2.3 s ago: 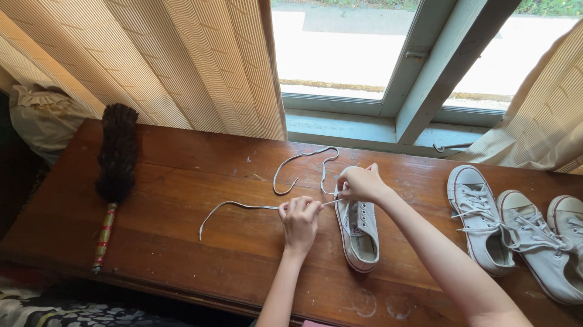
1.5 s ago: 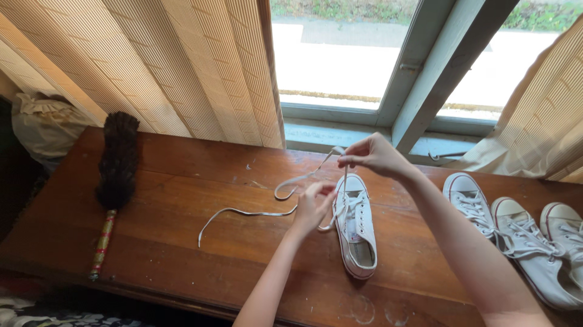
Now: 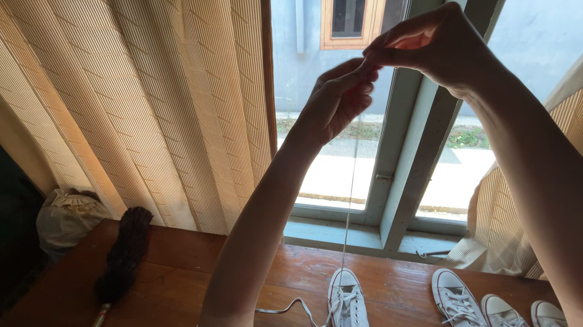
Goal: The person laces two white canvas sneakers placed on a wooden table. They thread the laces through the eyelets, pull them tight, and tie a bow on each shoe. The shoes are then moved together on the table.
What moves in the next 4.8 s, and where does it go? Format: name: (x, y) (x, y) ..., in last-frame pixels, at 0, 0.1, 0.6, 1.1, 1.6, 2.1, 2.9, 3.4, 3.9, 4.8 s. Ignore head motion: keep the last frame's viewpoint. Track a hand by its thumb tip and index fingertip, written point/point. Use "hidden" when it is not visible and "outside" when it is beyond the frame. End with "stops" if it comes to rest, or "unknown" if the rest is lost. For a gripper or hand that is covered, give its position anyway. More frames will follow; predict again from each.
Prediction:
long white shoelace: (347, 227) (343, 220) (314, 278) (319, 279) (325, 276) (324, 279) (366, 277) hidden hidden (337, 289)
left hand: (364, 64)/(377, 63) (363, 75)/(373, 74) (335, 231)/(333, 234) (353, 274)/(349, 273) (364, 275)/(362, 276) (365, 276)/(362, 277) (359, 277)/(353, 279) (357, 271)/(353, 265) (355, 282)/(349, 278) (338, 293)/(340, 281)
right hand: (376, 61)/(370, 47) (385, 76)/(379, 52) (350, 269)/(357, 266) (356, 280)/(362, 276) (376, 283)/(373, 277) (375, 282)/(370, 278) (465, 245)/(465, 244) unknown

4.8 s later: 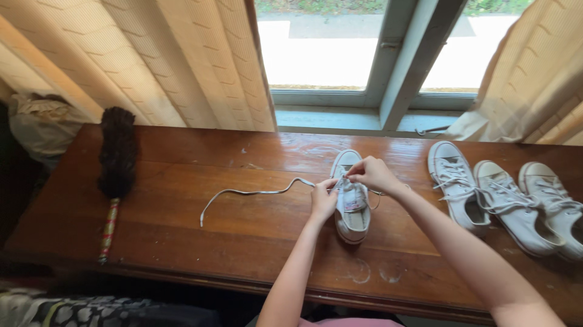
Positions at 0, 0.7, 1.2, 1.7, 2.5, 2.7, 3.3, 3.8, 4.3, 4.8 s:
long white shoelace: (335, 185) (334, 184) (333, 183) (314, 187) (291, 197) (291, 204) (312, 199) (334, 181) (341, 173) (340, 167)
left hand: (337, 189)/(339, 179) (334, 182)/(340, 182) (320, 183)/(320, 183) (231, 200)/(231, 200) (128, 239)/(129, 235) (123, 236)/(122, 237) (179, 239)/(191, 239) (280, 187)/(286, 185) (315, 35)/(335, 34) outside
right hand: (351, 180)/(348, 176) (346, 186)/(352, 180) (353, 182)/(351, 176) (362, 174)/(360, 172) (365, 182)/(356, 174) (347, 174)/(344, 171) (322, 177)/(323, 176) (304, 115)/(299, 113) (334, 17)/(326, 9) outside

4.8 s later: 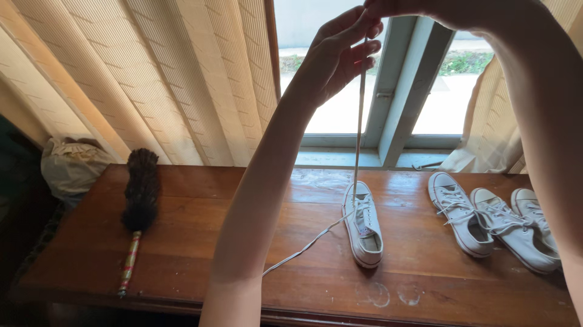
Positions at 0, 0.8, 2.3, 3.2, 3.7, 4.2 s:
long white shoelace: (356, 173) (342, 214) (381, 205) (386, 199) (380, 202) (348, 210)
left hand: (365, 20)/(379, 19) (356, 174)/(352, 173) (370, 207)/(368, 210) (369, 212)/(360, 206) (351, 219)/(351, 211) (345, 219)/(347, 209)
right hand: (378, 9)/(374, 8) (355, 216)/(368, 205) (429, 167)/(427, 166) (536, 58)/(530, 70) (444, 139)/(423, 136) (359, 209)/(359, 208)

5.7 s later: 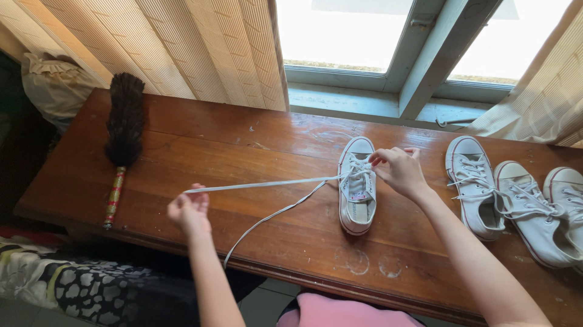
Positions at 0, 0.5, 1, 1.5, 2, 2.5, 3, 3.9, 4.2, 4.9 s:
long white shoelace: (309, 182) (312, 188) (306, 200) (323, 193) (347, 163) (347, 160) (338, 158) (330, 176) stops
left hand: (181, 194)/(186, 191) (171, 208)/(168, 209) (187, 216)/(189, 219) (202, 220)/(208, 218) (306, 127)/(310, 118) outside outside (368, 174)/(363, 173) stops
right hand: (374, 168)/(373, 164) (362, 184)/(362, 180) (352, 174)/(352, 176) (329, 132)/(332, 132) (337, 67)/(341, 67) outside (397, 32)/(404, 12) (377, 182)/(372, 175) (378, 182)/(373, 174) (380, 174)/(376, 173)

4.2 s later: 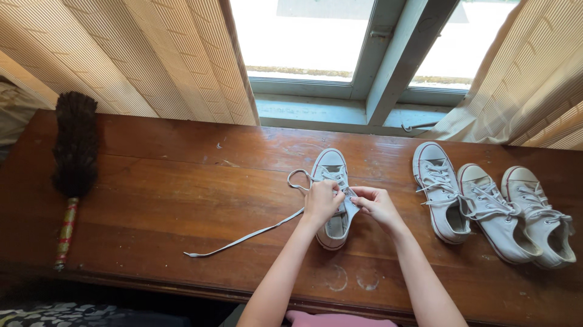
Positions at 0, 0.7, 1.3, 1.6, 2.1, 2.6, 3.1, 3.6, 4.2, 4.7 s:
white canvas sneaker: (332, 200) (332, 202) (335, 204) (335, 206) (334, 207) (332, 202) (333, 204) (333, 207) stops
long white shoelace: (304, 197) (305, 198) (352, 197) (358, 203) (356, 210) (323, 206) (324, 202) (308, 204) (278, 218) (277, 226)
left hand: (342, 193)/(338, 191) (344, 193)/(341, 192) (341, 191)/(336, 191) (334, 181)/(331, 178) (337, 209)/(331, 200) (321, 206)/(322, 197) (318, 201)/(323, 197) (288, 201)/(289, 203) (136, 262)/(140, 260) (159, 258)/(162, 258)
right hand: (353, 199)/(347, 190) (355, 191)/(351, 190) (504, 130)/(503, 135) outside (513, 124)/(497, 113) (342, 198)/(336, 197) (332, 205)/(331, 204) (334, 205)/(333, 201) (330, 183)/(331, 179) (313, 197)/(319, 194)

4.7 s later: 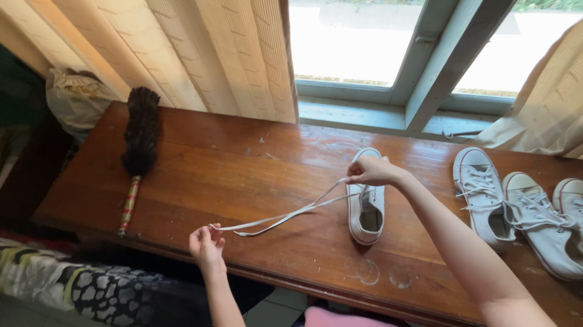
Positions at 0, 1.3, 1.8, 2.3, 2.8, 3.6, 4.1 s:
long white shoelace: (310, 207) (377, 181) (356, 194) (335, 196) (336, 194) (338, 196) (384, 191)
left hand: (204, 226)/(205, 227) (408, 63)/(429, 67) (353, 122)/(359, 119) (376, 183)/(376, 180) (381, 198)/(377, 195) (384, 196)/(381, 196) (375, 193)/(376, 191)
right hand: (346, 182)/(352, 181) (429, 64)/(414, 56) (393, 172)/(389, 151) (383, 199)/(383, 189) (386, 199)/(384, 191) (394, 194)/(386, 190) (475, 177)/(475, 177)

